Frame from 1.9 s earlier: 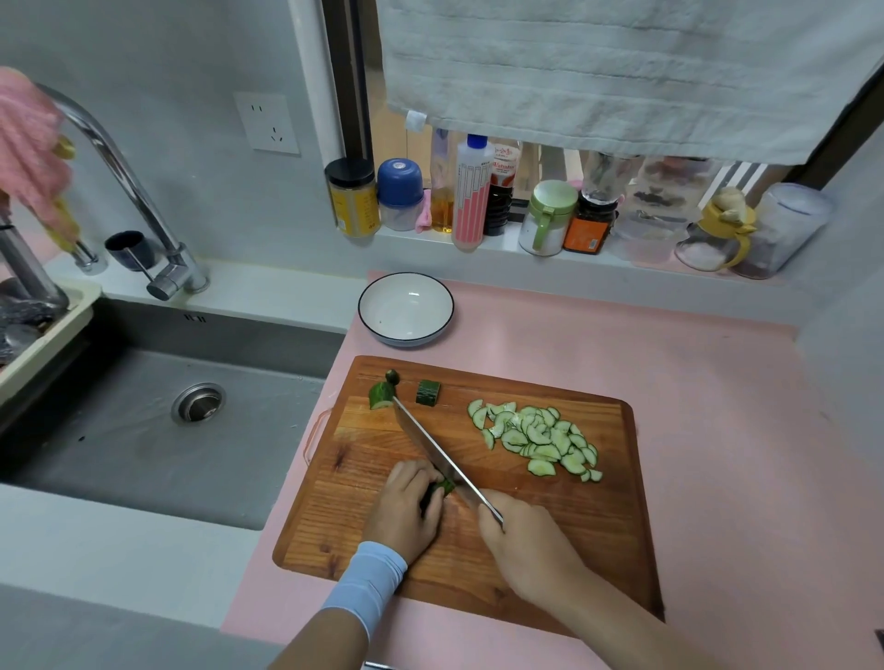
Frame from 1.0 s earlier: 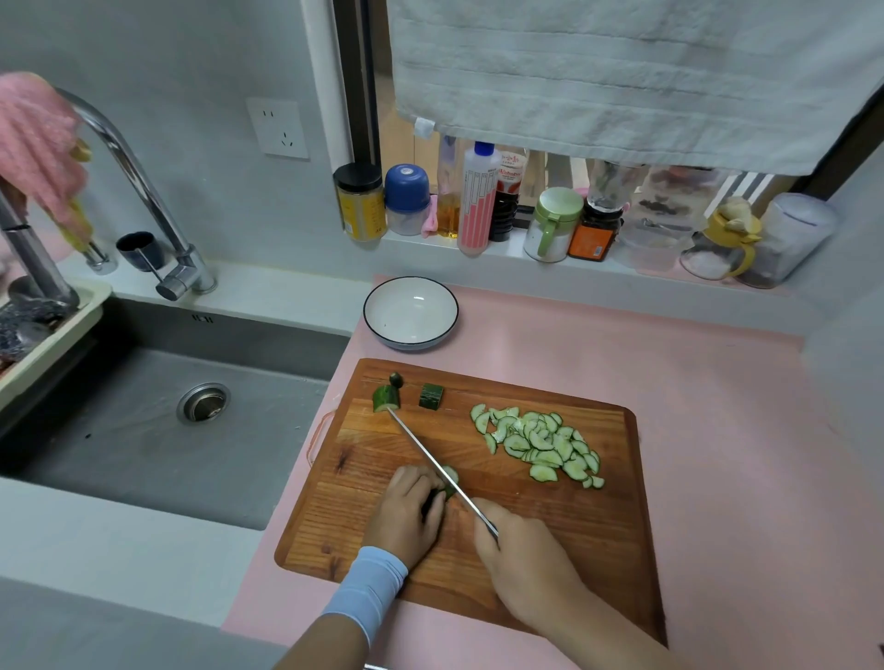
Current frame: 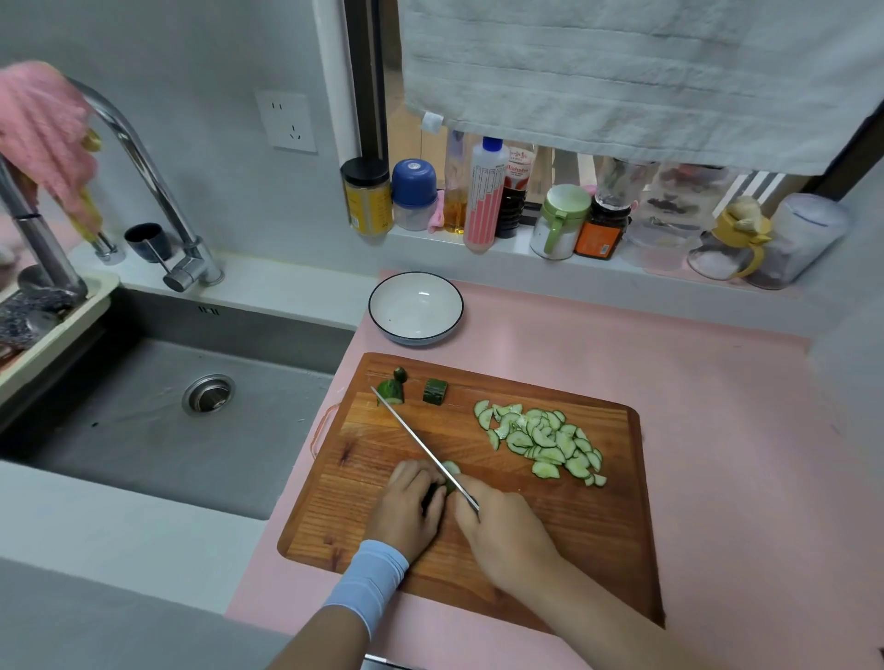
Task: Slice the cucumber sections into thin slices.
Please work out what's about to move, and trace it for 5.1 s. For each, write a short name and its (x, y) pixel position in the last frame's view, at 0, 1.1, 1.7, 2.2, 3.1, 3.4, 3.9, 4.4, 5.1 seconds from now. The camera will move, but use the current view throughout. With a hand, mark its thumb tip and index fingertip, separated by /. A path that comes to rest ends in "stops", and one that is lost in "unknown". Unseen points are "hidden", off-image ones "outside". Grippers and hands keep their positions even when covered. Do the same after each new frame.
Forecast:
steel cleaver: (425, 449) (424, 439) (446, 470) (425, 445) (440, 470) (425, 455) (433, 464) (432, 465) (434, 471)
right hand: (458, 491)/(443, 475) (458, 480)/(454, 505) (493, 526)/(478, 556) (455, 486)/(456, 506) (483, 520)/(479, 550) (451, 493)/(439, 501) (471, 512)/(472, 521) (465, 507)/(473, 522) (473, 518)/(457, 498)

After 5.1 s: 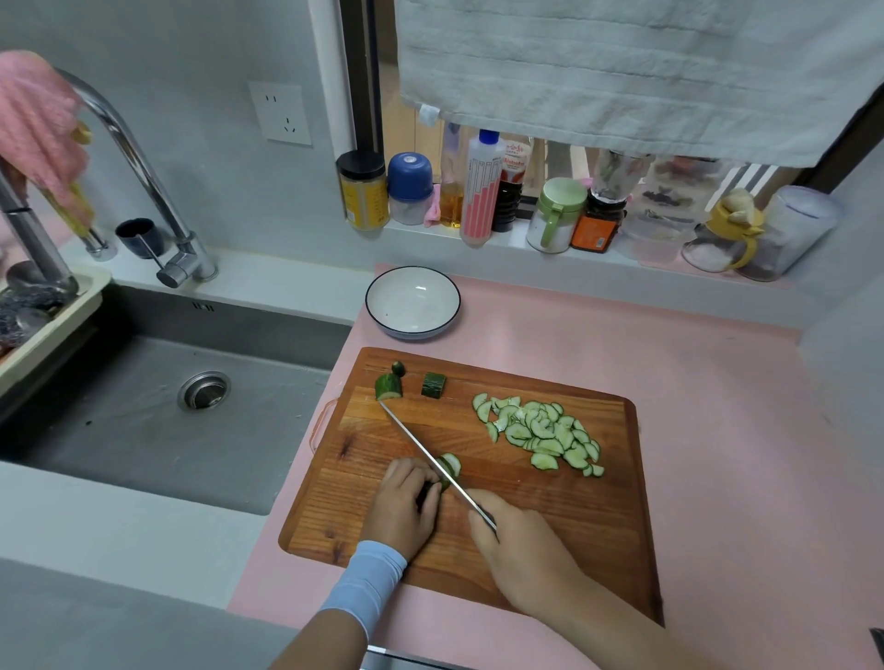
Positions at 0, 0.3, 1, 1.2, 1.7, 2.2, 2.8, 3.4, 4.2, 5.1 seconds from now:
steel cleaver: (434, 463) (438, 461) (423, 449) (427, 453) (435, 462) (418, 441) (436, 465) (419, 443) (435, 464) (419, 448)
right hand: (473, 508)/(457, 490) (476, 509)/(460, 501) (453, 487)/(437, 478) (465, 500)/(446, 497) (478, 508)/(464, 523) (453, 483)/(441, 503) (481, 513)/(468, 527) (450, 486)/(432, 495) (481, 511)/(472, 536) (453, 492)/(445, 507)

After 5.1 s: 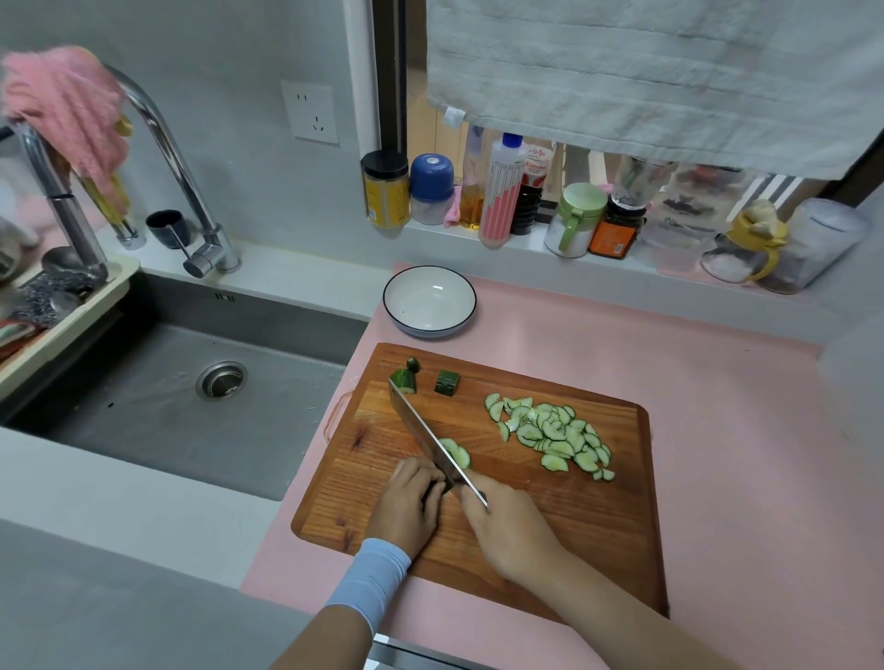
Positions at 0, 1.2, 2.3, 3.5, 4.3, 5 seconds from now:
right hand: (465, 486)/(456, 501) (460, 480)/(459, 504) (456, 485)/(453, 506) (472, 492)/(471, 524) (465, 488)/(454, 510) (478, 495)/(460, 520)

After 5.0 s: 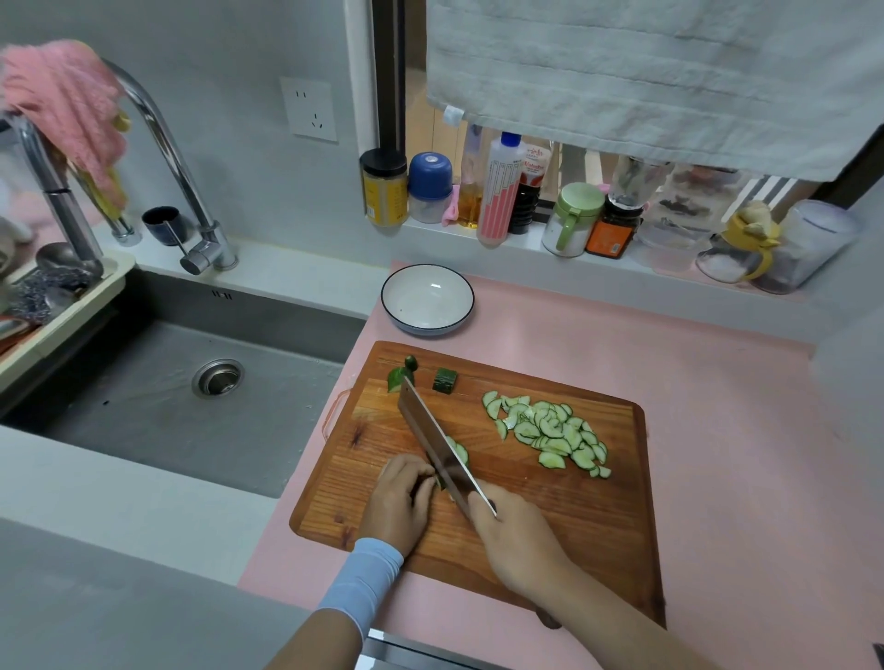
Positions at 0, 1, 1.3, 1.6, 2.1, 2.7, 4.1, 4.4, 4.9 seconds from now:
steel cleaver: (441, 450) (486, 478) (492, 486) (488, 487) (474, 479) (475, 472) (537, 438) (523, 412) (529, 407)
small bunch of cucumber slices: (459, 450) (500, 442) (514, 436) (511, 427) (488, 437) (459, 440) hidden hidden hidden
pile of cucumber slices: (548, 430) (548, 430) (548, 430) (548, 430) (548, 430) (548, 430) (572, 436) (559, 428) (559, 428)
left hand: (428, 480)/(432, 473) (492, 445)/(483, 431) (518, 449)/(503, 428) (521, 439)/(513, 423) (468, 436)/(460, 427) (374, 402)/(402, 385) (450, 436)/(477, 411) (437, 396)/(452, 365) (452, 397)/(449, 374)
right hand: (476, 490)/(458, 515) (509, 488)/(515, 463) (515, 497)/(516, 469) (514, 490)/(515, 460) (512, 488)/(514, 465) (518, 487)/(519, 471) (569, 475)/(558, 501) (552, 447)/(548, 477) (547, 438)/(537, 467)

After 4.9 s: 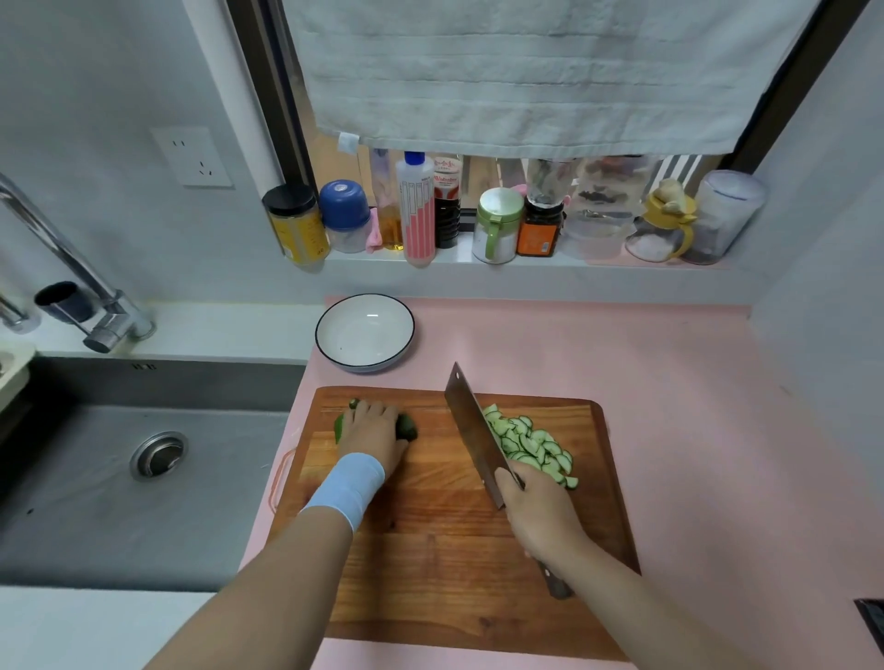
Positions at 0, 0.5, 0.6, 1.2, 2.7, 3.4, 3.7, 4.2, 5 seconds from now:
steel cleaver: (479, 437) (415, 474) (416, 478) (410, 474) (392, 464) (410, 474) (386, 462) (398, 471) (399, 476)
dark green cucumber section: (405, 427) (410, 496) (411, 496) (416, 498) (416, 499) (413, 502) (413, 500) (415, 501) (405, 507)
left hand: (404, 435)/(398, 410) (420, 514)/(405, 481) (415, 510)/(405, 486) (414, 506)/(414, 499) (416, 503)/(415, 496) (414, 502)/(413, 496) (413, 503)/(411, 498) stops
right hand: (502, 466)/(498, 499) (461, 509)/(443, 507) (459, 511)/(446, 516) (458, 508)/(440, 514) (438, 491)/(439, 528) (455, 497)/(481, 523) (431, 492)/(444, 515) (443, 499)/(459, 532) (445, 500)/(460, 530)

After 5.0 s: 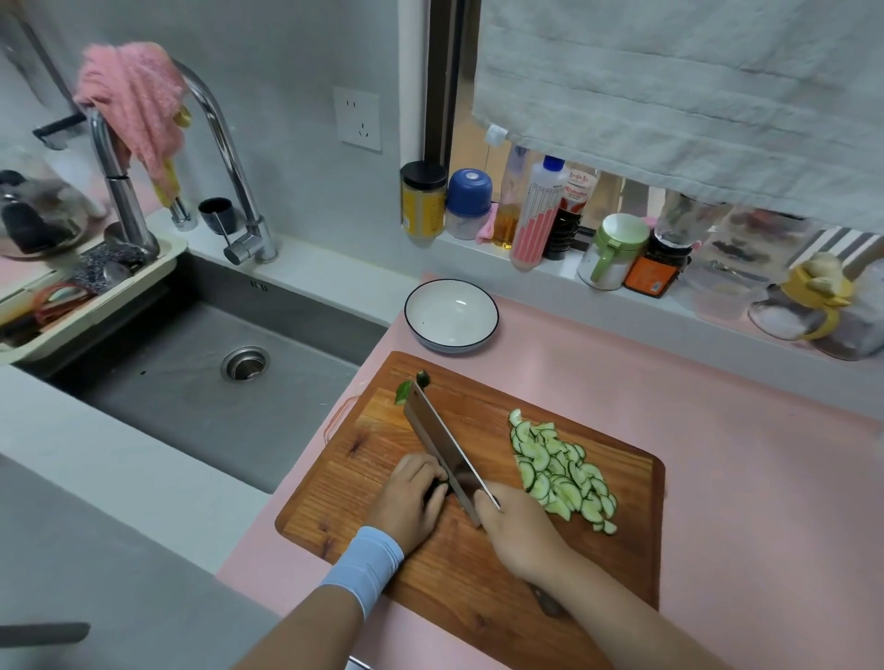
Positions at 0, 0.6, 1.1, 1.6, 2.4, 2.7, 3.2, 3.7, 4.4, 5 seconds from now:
right hand: (481, 491)/(488, 523) (474, 477)/(480, 513) (489, 498)/(493, 538) (464, 479)/(461, 510) (481, 494)/(479, 535) (477, 490)/(479, 522) (470, 475)/(471, 509) (475, 491)/(466, 524) (461, 485)/(457, 512) (464, 482)/(456, 519)

